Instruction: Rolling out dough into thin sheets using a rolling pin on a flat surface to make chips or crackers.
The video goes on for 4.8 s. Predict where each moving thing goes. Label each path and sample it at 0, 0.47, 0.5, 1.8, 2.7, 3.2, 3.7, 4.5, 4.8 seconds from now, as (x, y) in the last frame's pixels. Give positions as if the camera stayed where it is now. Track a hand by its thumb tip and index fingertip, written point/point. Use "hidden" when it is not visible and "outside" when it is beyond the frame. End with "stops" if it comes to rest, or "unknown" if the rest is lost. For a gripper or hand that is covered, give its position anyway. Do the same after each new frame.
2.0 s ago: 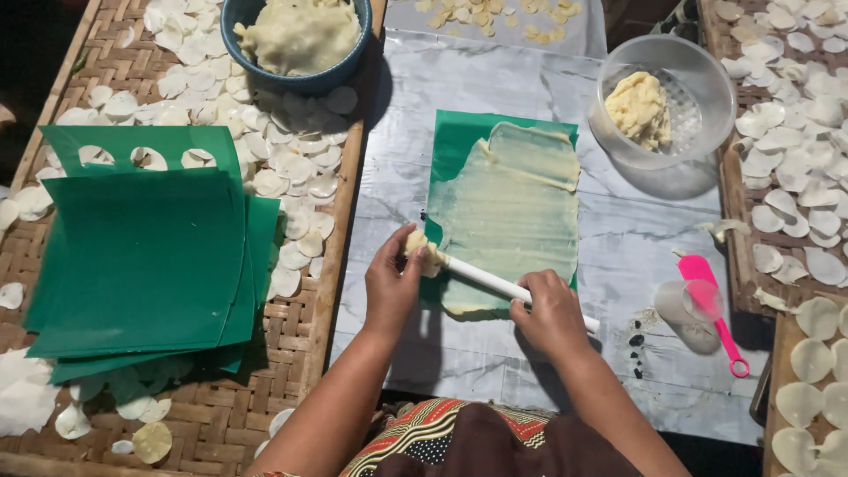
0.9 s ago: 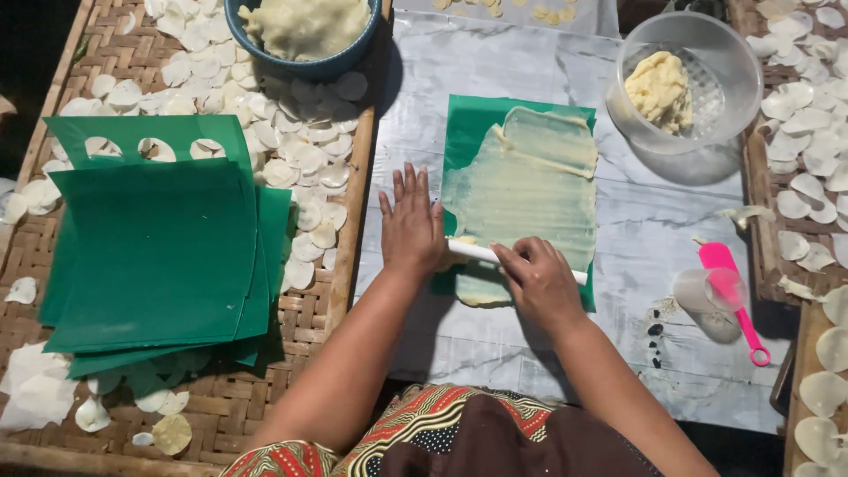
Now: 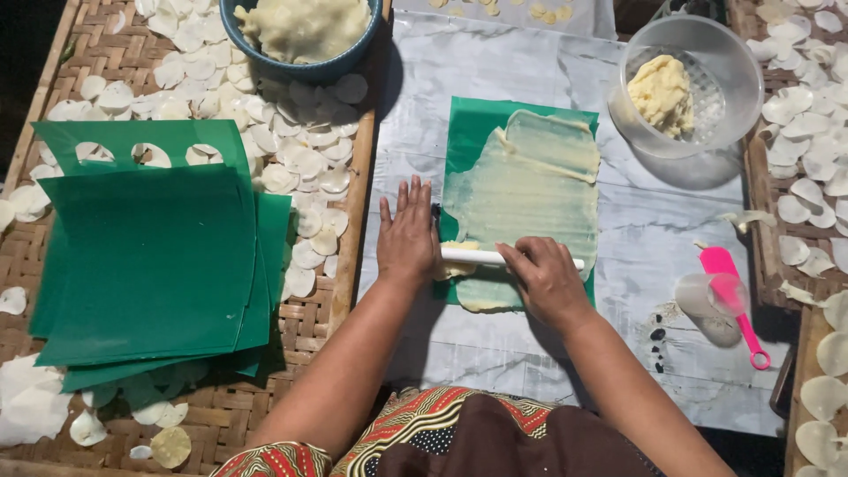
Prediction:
white rolling pin: (493, 258) (488, 270) (491, 270) (483, 275) (481, 316) (474, 255) (467, 229) (466, 218) (468, 235)
left hand: (432, 223)/(425, 184) (434, 243)/(425, 206) (434, 239)/(424, 204) (431, 229)/(415, 193) (425, 297)/(414, 258) (430, 256)/(420, 223) (426, 194)/(409, 165) (429, 164)/(409, 135) (433, 201)/(412, 169)
right hand: (507, 269)/(501, 248) (514, 282)/(511, 261) (515, 280)/(512, 261) (509, 260)/(529, 228) (516, 329)/(520, 309) (509, 263)/(498, 241) (490, 205)/(495, 176) (483, 181)/(504, 148) (489, 228)/(508, 190)

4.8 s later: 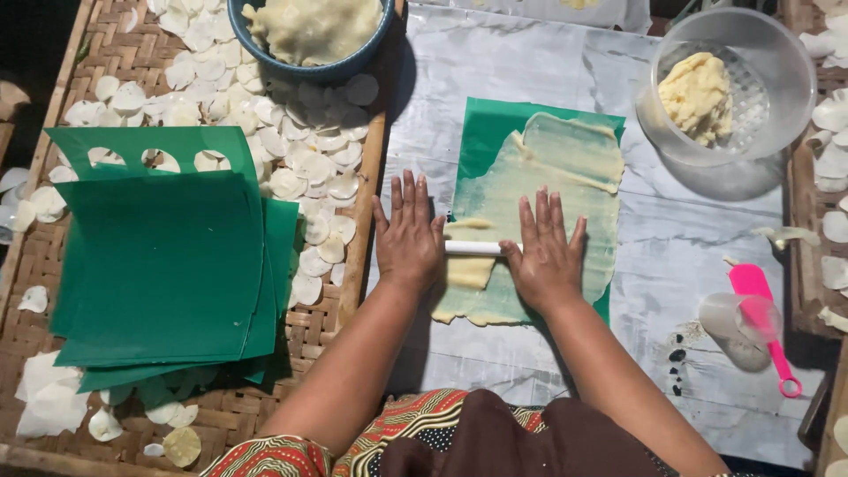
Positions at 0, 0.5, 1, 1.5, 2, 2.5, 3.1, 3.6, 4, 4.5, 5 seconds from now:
white rolling pin: (480, 248) (484, 236) (478, 216) (486, 270) (480, 277) (480, 294) (482, 313) (484, 280) (484, 285) (485, 293) (485, 299)
left hand: (444, 214)/(422, 177) (448, 206)/(429, 174) (436, 146)/(418, 125) (450, 206)/(430, 174) (444, 240)/(425, 201) (446, 260)/(430, 220) (440, 302)/(432, 267) (447, 245)/(435, 208) (445, 258)/(433, 220) (440, 265)/(431, 223) (444, 251)/(430, 209)
right hand: (502, 241)/(524, 200) (518, 225)/(532, 190) (507, 235)/(515, 216) (513, 281)/(526, 250) (515, 265)/(534, 234) (511, 281)/(537, 243) (522, 335)/(524, 315) (506, 282)/(518, 245) (504, 289)/(531, 249) (498, 294)/(528, 255) (524, 264)/(551, 229)

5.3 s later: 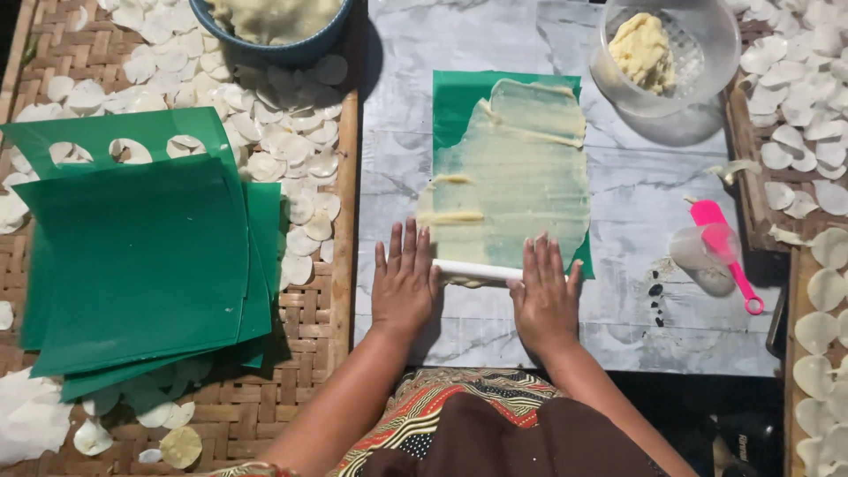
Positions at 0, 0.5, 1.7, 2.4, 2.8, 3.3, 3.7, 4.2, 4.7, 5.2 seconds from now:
white rolling pin: (477, 272) (477, 272) (475, 195) (470, 159) (466, 142) (470, 119) (471, 116) (464, 106) (498, 206) (496, 232)
left hand: (436, 264)/(423, 225) (411, 270)/(418, 256) (428, 181)/(412, 151) (420, 117)/(402, 83) (421, 115)/(405, 82) (420, 57)/(401, 30) (439, 101)/(428, 75) (405, 91)/(395, 65) (454, 165)/(433, 131) (443, 169)/(419, 137)
right hand: (511, 277)/(526, 240) (529, 286)/(525, 266) (493, 198)/(513, 160) (490, 149)/(511, 107) (486, 125)/(496, 91) (501, 59)/(527, 28) (486, 136)/(491, 108) (500, 140)/(494, 122) (523, 179)/(529, 153) (530, 187)/(544, 156)

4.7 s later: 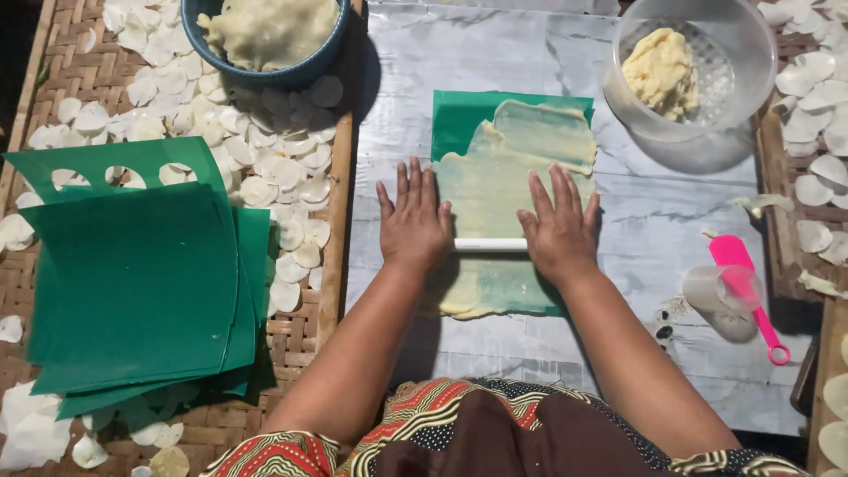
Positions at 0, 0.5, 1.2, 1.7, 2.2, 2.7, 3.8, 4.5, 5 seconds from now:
white rolling pin: (490, 245) (485, 268) (489, 311) (470, 298) (497, 290) (491, 297) stops
small lump of dough: hidden hidden hidden hidden hidden hidden (738, 116) (485, 129) (471, 139)
left hand: (446, 199)/(426, 163) (435, 204)/(411, 169) (443, 315)/(430, 274) (401, 307)/(392, 271) (441, 302)/(435, 266) (631, 178)/(679, 92) (664, 174)/(714, 85) (473, 165)/(474, 124) (485, 166)/(493, 134)
right hand: (520, 213)/(528, 184) (528, 220)/(545, 187) (520, 329)/(521, 291) (527, 332)/(525, 316) (558, 290)/(553, 270) (688, 114)/(723, 69) (707, 148)/(735, 136) (459, 169)/(459, 144) (480, 177)/(481, 97)

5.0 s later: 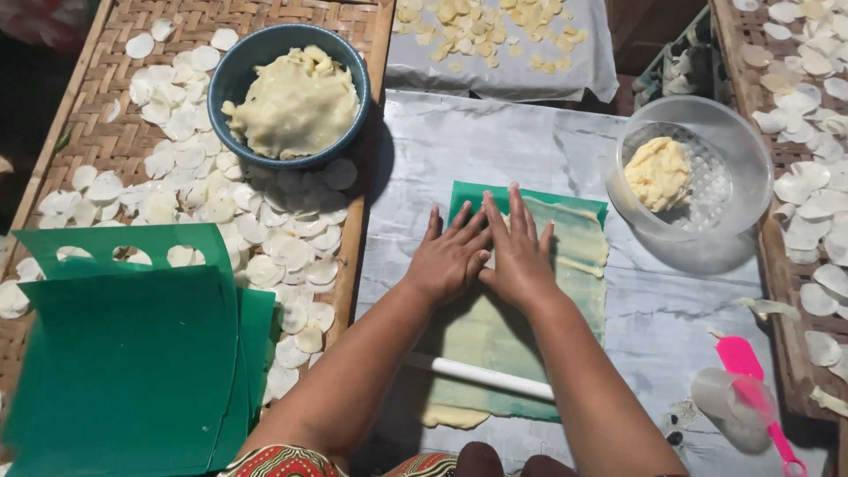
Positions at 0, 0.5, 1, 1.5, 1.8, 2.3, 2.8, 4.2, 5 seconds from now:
white rolling pin: (470, 372) (486, 375) (488, 305) (497, 260) (501, 276) (497, 240) (483, 242) (532, 245) (497, 248)
small lump of dough: (483, 239) (470, 257) stops
left hand: (490, 256)/(498, 224) (446, 209)/(424, 171) (452, 283)/(458, 257) (444, 231)/(434, 203) (434, 273)/(431, 237) (454, 243)/(457, 204) (474, 237)/(463, 201) (453, 260)/(433, 197) (454, 205)/(434, 176)
right hand: (484, 266)/(490, 194) (493, 393)/(499, 376) (512, 336)/(507, 313) (483, 246)/(511, 205) (497, 300)/(509, 261) (517, 257)/(517, 241) (485, 259)/(504, 222) (564, 281)/(562, 257) (502, 252)/(524, 216)

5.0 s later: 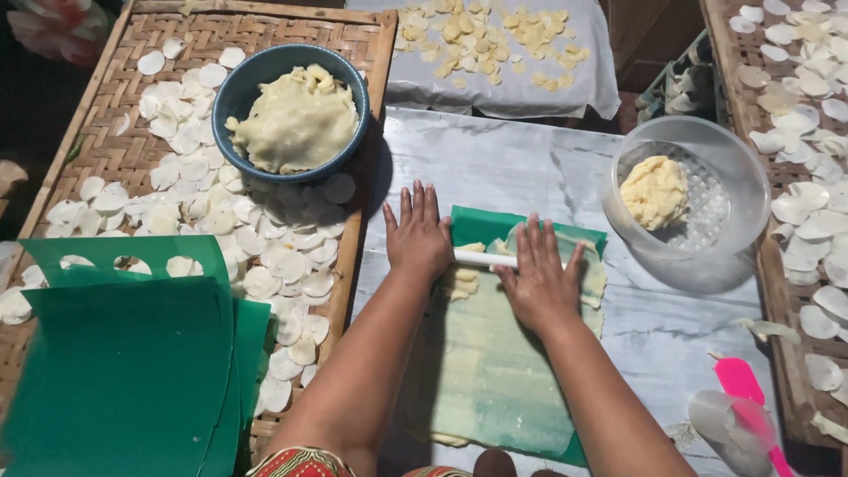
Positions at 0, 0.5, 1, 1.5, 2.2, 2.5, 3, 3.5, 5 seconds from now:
white rolling pin: (493, 260) (489, 260) (485, 241) (488, 262) (486, 258) (483, 281) (475, 292) (480, 270) (467, 345)
left hand: (449, 216)/(430, 186) (446, 220)/(424, 190) (444, 203)/(431, 189) (439, 259)/(443, 241) (461, 224)/(445, 193) (449, 265)/(435, 228) (451, 324)/(426, 283) (428, 286)/(415, 244) (416, 327)/(407, 290)
right hand: (496, 263)/(518, 228) (489, 269)/(517, 231) (505, 249)/(510, 228) (522, 284)/(516, 260) (497, 246)/(518, 214) (487, 292)/(507, 253) (465, 311)/(490, 269) (477, 261)/(497, 223) (503, 369)/(499, 345)

